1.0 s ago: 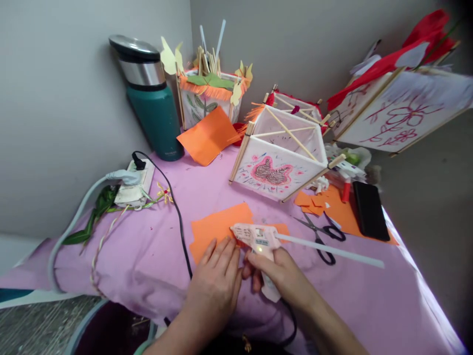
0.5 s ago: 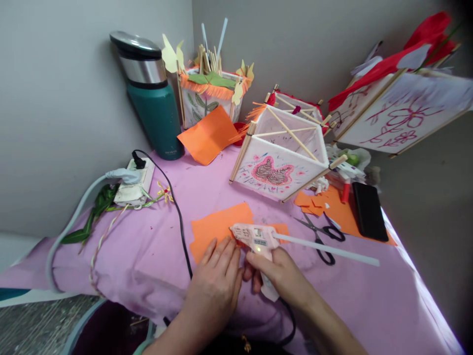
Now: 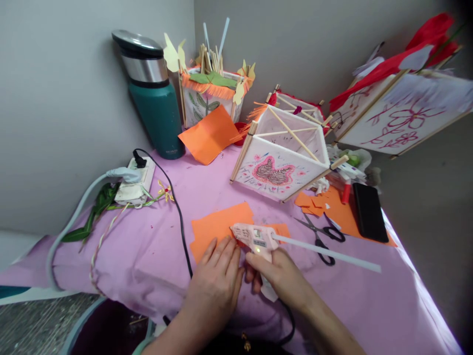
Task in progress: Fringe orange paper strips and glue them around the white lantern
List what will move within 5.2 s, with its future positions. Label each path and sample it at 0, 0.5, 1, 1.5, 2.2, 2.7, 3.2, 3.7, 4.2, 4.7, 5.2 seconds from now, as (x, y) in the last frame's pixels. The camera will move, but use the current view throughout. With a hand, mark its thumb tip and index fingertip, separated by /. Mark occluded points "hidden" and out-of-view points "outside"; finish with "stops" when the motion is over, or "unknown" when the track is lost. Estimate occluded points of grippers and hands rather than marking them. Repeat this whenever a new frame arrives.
pink hot glue gun: (260, 242) (262, 242) (259, 243) (305, 248) (325, 245) (323, 244) (326, 245) (318, 245) (327, 247) (309, 247) (202, 175)
left hand: (241, 267)/(243, 249) (240, 267)/(243, 248) (240, 268)/(244, 248) (242, 266)/(243, 247) (247, 265)/(244, 245) (245, 266)/(243, 246) (245, 266)/(243, 246) (245, 266)/(244, 245) (245, 266)/(244, 246) (282, 298)/(277, 289) (204, 203)/(196, 215)
right hand: (245, 253)/(247, 279) (248, 254)/(249, 280) (247, 255)/(250, 282) (283, 255)/(283, 281) (304, 251)/(301, 276) (303, 250)/(302, 273) (304, 251)/(303, 274) (300, 251)/(301, 278) (306, 251)/(307, 278) (295, 253)/(266, 234) (296, 243)/(295, 241)

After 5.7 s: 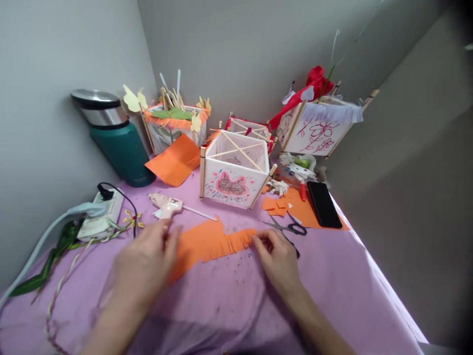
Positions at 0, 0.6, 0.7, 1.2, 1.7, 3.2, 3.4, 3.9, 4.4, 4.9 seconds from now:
fringed orange paper strip: (233, 243) (242, 237) (243, 237) (217, 241) (181, 264) (235, 173) stops
right hand: (256, 236)/(256, 242) (254, 236)/(254, 245) (254, 236)/(254, 245) (233, 258)/(224, 253) (221, 251)/(214, 248) (264, 181)/(264, 188) (266, 182)/(266, 189) (268, 181)/(270, 189) (267, 179)/(269, 190) (262, 180)/(270, 185)

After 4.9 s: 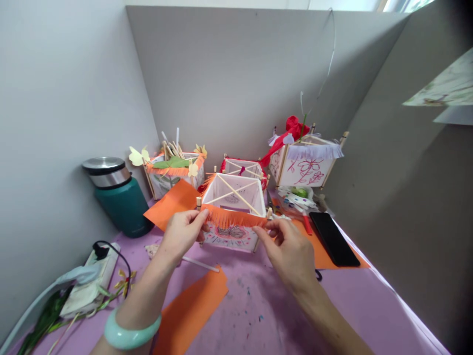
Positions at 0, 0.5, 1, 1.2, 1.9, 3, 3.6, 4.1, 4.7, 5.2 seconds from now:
fringed orange paper strip: (233, 218) (232, 219) (233, 216) (232, 216) (232, 217) (233, 219) (212, 217) (223, 224) (227, 219) (269, 211)
white lantern with butterfly drawing: (234, 211) (234, 211) (234, 211) (234, 211) (234, 211) (234, 211) (234, 211) (234, 211) (231, 217) (263, 210)
left hand: (211, 210)/(208, 228) (212, 209)/(209, 226) (212, 209)/(209, 225) (213, 209)/(209, 226) (212, 210)/(210, 225) (212, 210)/(210, 228) (210, 208)/(210, 226) (209, 211)/(211, 228) (196, 209)/(197, 208) (229, 203)/(233, 201)
right hand: (258, 228)/(268, 231) (250, 251)/(260, 246) (261, 227)/(260, 232) (261, 221)/(261, 232) (261, 215)/(268, 230) (260, 215)/(270, 206) (210, 204)/(208, 206) (211, 204)/(211, 208) (215, 199)/(216, 201) (296, 227)/(293, 226)

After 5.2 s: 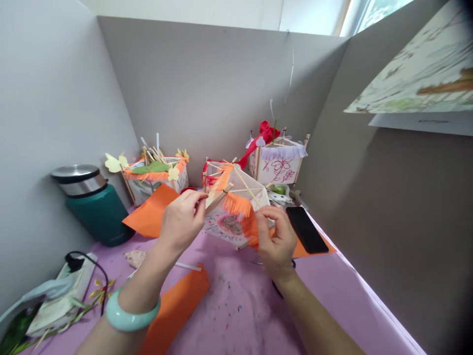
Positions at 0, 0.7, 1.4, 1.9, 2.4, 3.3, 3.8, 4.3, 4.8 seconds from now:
fringed orange paper strip: (239, 207) (209, 221) (224, 234) (235, 220) (235, 219) (236, 220) (239, 221) (244, 223) (227, 221)
white lantern with butterfly drawing: (235, 206) (218, 213) stops
left hand: (204, 203)/(209, 200) (186, 237)/(184, 245) (223, 214)/(230, 214) (241, 217)/(247, 218) (244, 213)/(243, 216) (242, 211)/(243, 212) (242, 213)/(249, 212) (245, 217)/(251, 213) (220, 215)/(227, 206)
right hand: (262, 219)/(258, 219) (248, 239)/(243, 230) (230, 238)/(228, 248) (249, 225)/(245, 226) (252, 220)/(252, 223) (249, 211)/(250, 212) (246, 235)/(252, 222) (251, 235)/(253, 220) (235, 238)/(236, 213)

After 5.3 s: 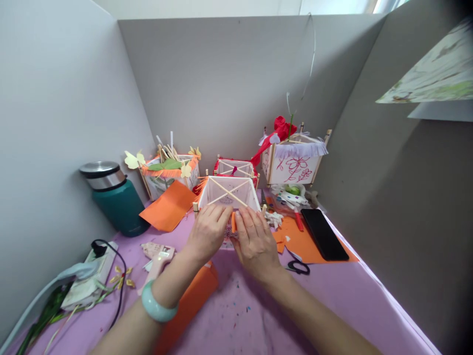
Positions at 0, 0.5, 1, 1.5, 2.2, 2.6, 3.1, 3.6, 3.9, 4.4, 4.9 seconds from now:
pink hot glue gun: (160, 254) (160, 254) (160, 254) (156, 259) (211, 291) (309, 263) (273, 221) (260, 216) (257, 218) (259, 218) (260, 216)
fringed orange paper strip: (233, 220) (219, 223) (227, 222) (230, 222) (230, 222) (230, 222) (235, 222) (230, 221) stops
left hand: (230, 219)/(233, 210) (202, 228)/(215, 207) (217, 234)/(226, 214) (159, 274)/(154, 274) (195, 354)/(189, 337) (236, 255)/(241, 246) (224, 213)/(227, 211) (221, 213)/(225, 209) (221, 213)/(223, 215) stops
right hand: (236, 234)/(234, 214) (229, 253)/(232, 221) (226, 237)/(229, 213) (246, 276)/(235, 264) outside/(206, 318) (281, 276)/(266, 294) (260, 234)/(249, 235) (246, 230)/(249, 259) (243, 230)/(248, 264) (245, 232)/(250, 260) (248, 230)/(252, 254)

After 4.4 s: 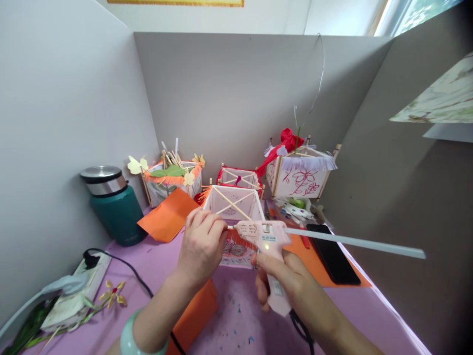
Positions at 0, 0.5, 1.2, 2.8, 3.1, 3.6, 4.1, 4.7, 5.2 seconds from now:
pink hot glue gun: (268, 238) (269, 235) (272, 231) hidden (263, 333) stops
left hand: (226, 228)/(228, 231) (225, 228)/(227, 232) (225, 227)/(227, 232) (225, 247)/(237, 238) (226, 245)/(237, 234) (227, 242)/(238, 232) (227, 241)/(237, 231) (224, 249)/(238, 233) (219, 237)/(230, 230)
right hand: (253, 253)/(258, 286) (256, 251)/(261, 280) (261, 249)/(273, 283) unknown

